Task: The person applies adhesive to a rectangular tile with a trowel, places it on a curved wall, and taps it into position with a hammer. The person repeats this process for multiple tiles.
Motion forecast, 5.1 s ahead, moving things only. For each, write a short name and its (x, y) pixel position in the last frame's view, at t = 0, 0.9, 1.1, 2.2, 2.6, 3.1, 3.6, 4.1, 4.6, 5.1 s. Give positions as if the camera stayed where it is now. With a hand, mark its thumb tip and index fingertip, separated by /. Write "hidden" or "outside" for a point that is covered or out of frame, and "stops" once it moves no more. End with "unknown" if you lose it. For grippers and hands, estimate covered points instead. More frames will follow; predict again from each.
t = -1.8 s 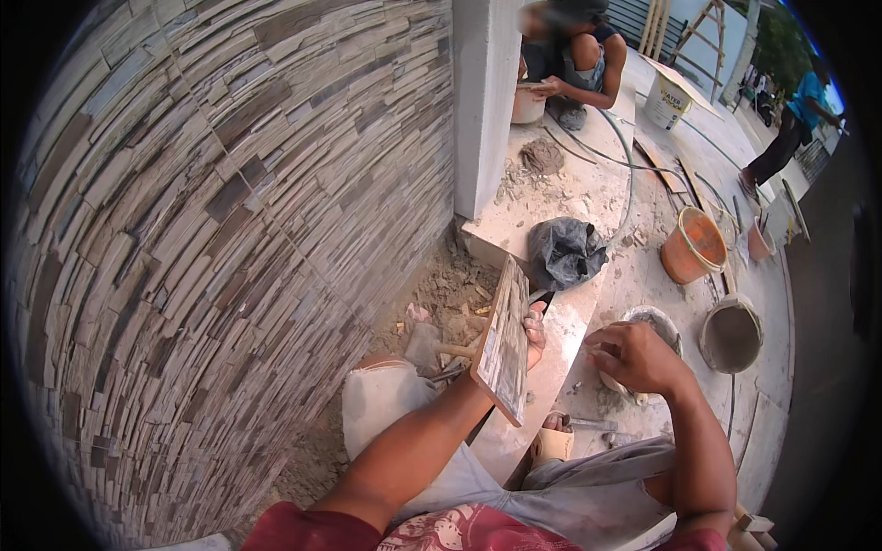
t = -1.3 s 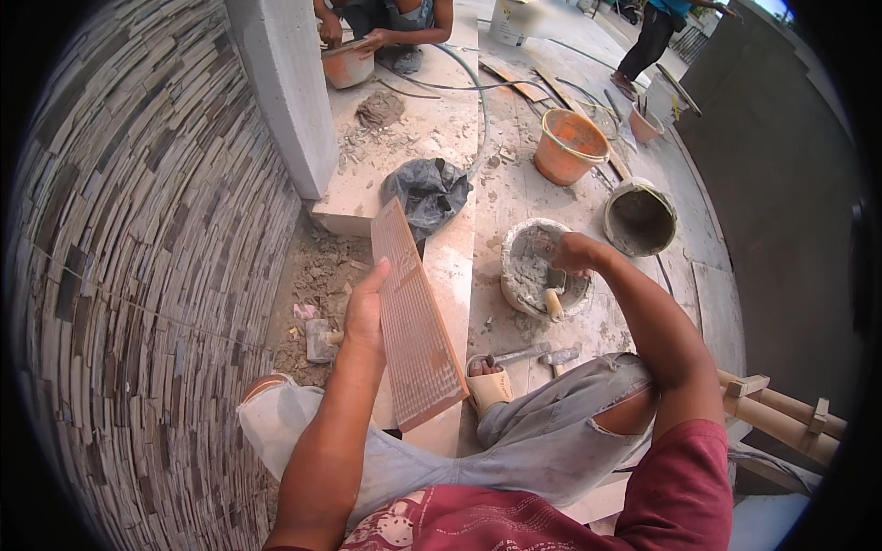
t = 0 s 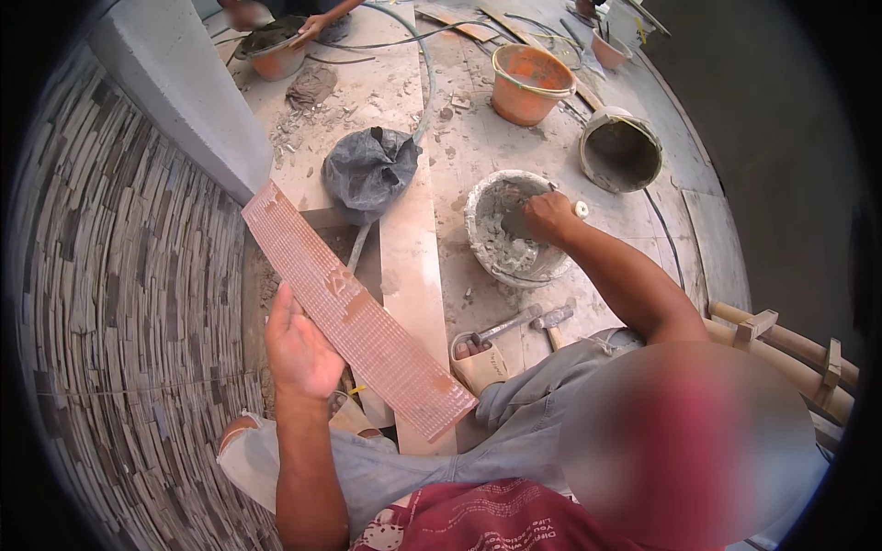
long rectangular tile: (351, 315) (355, 308) (356, 312) (396, 311) (396, 315) (383, 319) (383, 318) (397, 322) (378, 318) (366, 324)
metal trowel: (531, 219) (523, 239) (526, 234) (505, 150) (449, 164) (457, 161) (450, 170) (461, 174) (525, 190) (516, 236)
left hand: (283, 284)/(317, 263) (293, 284)/(331, 263) (293, 285)/(333, 266) (325, 274)/(390, 260) (351, 290)/(393, 270) (340, 286)/(372, 271) (352, 294)/(369, 293) (372, 297)/(384, 295) (341, 296)/(366, 289) (309, 286)/(351, 279)
right hand: (534, 227)/(537, 226) (523, 250)/(521, 243) (537, 236)/(554, 239) (562, 193)/(559, 193) (504, 192)/(500, 166) (524, 173)/(521, 162) (535, 182)/(538, 161) (518, 180)/(533, 173) (562, 194)/(575, 196) (529, 240)/(529, 235)

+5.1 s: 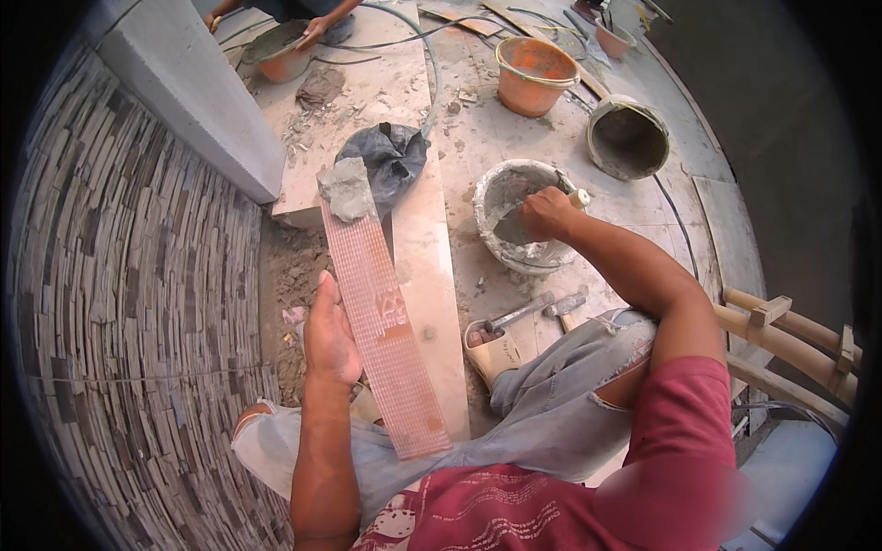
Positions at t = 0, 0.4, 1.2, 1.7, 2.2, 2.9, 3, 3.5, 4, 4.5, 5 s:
long rectangular tile: (378, 309) (377, 306) (398, 299) (397, 330) (364, 318) (376, 323) (386, 329) (403, 313) (393, 291) (379, 281) (385, 293)
metal trowel: (524, 223) (532, 201) (553, 186) (462, 217) (506, 257) (449, 233) (456, 247) (446, 211) (460, 313) (454, 337) (498, 305)
left hand: (322, 274)/(362, 266) (321, 273)/(363, 263) (329, 259)/(389, 250) (283, 268)/(391, 251) (242, 274)/(354, 238) (270, 278)/(385, 246) (281, 275)/(385, 248) (366, 274)/(394, 259) (352, 268)/(380, 252) (335, 263)/(361, 250) (323, 263)/(344, 245)
right hand: (538, 227)/(537, 222) (549, 210)/(551, 203) (598, 226)/(596, 223) (529, 256)/(518, 227) (581, 276)/(567, 260) (518, 254)/(558, 249) (518, 267)/(561, 266) (518, 242)/(544, 226) (514, 316)/(546, 327) (501, 343)/(551, 343) (560, 299)/(581, 284)

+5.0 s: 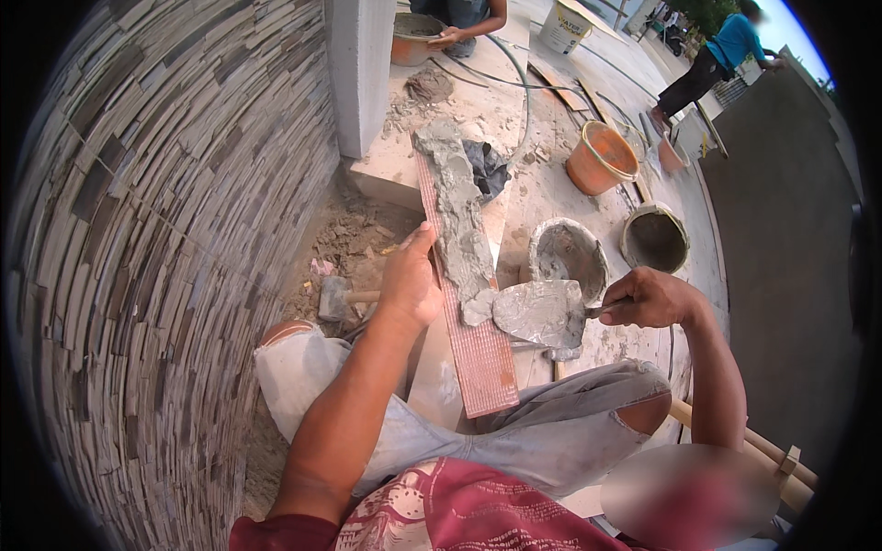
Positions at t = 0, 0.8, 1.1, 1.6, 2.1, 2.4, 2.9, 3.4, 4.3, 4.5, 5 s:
long rectangular tile: (464, 271) (433, 283) (431, 278) (439, 278) (452, 262) (460, 264) (444, 234) (445, 236) (485, 279) (472, 273) (489, 274)
metal trowel: (551, 313) (558, 267) (557, 273) (569, 275) (553, 253) (557, 305) (613, 290) (545, 352) (533, 340) (582, 325) (540, 314)
left hand: (426, 224)/(446, 219) (399, 227)/(425, 225) (400, 225)/(424, 223) (404, 224)/(429, 220) (399, 212)/(423, 202) (399, 206)/(429, 200) (395, 196)/(415, 186) (399, 199)/(421, 190) (451, 222)/(476, 220) (431, 216)/(459, 215) (440, 216)/(464, 208)
right hand: (603, 319)/(614, 317) (560, 275)/(562, 277) (562, 278)/(563, 275) (595, 282)/(600, 289) (592, 300)/(593, 275) (606, 319)/(605, 305) (660, 347)/(662, 331) (607, 361)/(612, 360) (599, 343)/(603, 340) (644, 331)/(648, 330) (593, 329)/(593, 312)

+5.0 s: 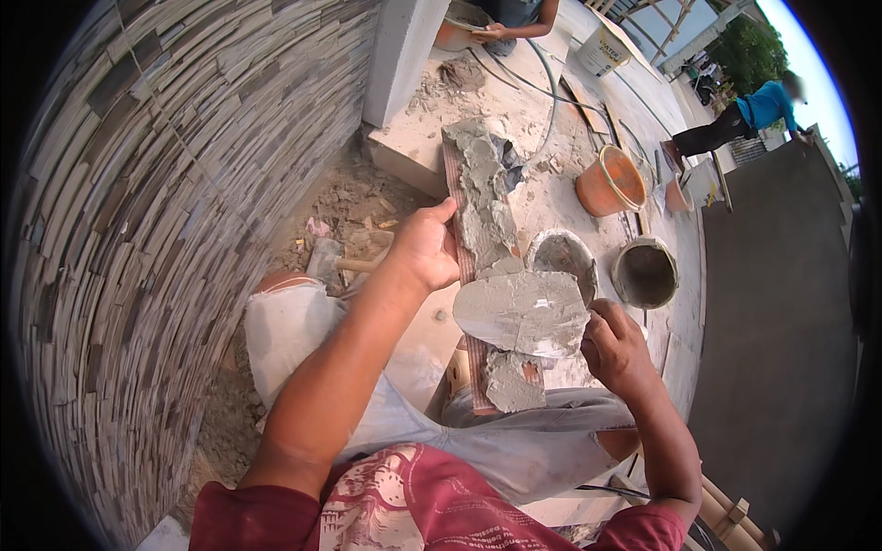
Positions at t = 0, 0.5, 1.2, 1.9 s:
long rectangular tile: (491, 264) (441, 238) (416, 243) (457, 241)
metal trowel: (535, 314) (591, 268) (547, 278) (578, 239)
left hand: (455, 196)/(480, 195) (400, 178)/(426, 175) (394, 183)/(412, 185) (426, 186)/(450, 187)
right hand: (582, 339)/(587, 323) (617, 295)/(615, 289) (549, 283)/(549, 282) (607, 286)/(602, 281)

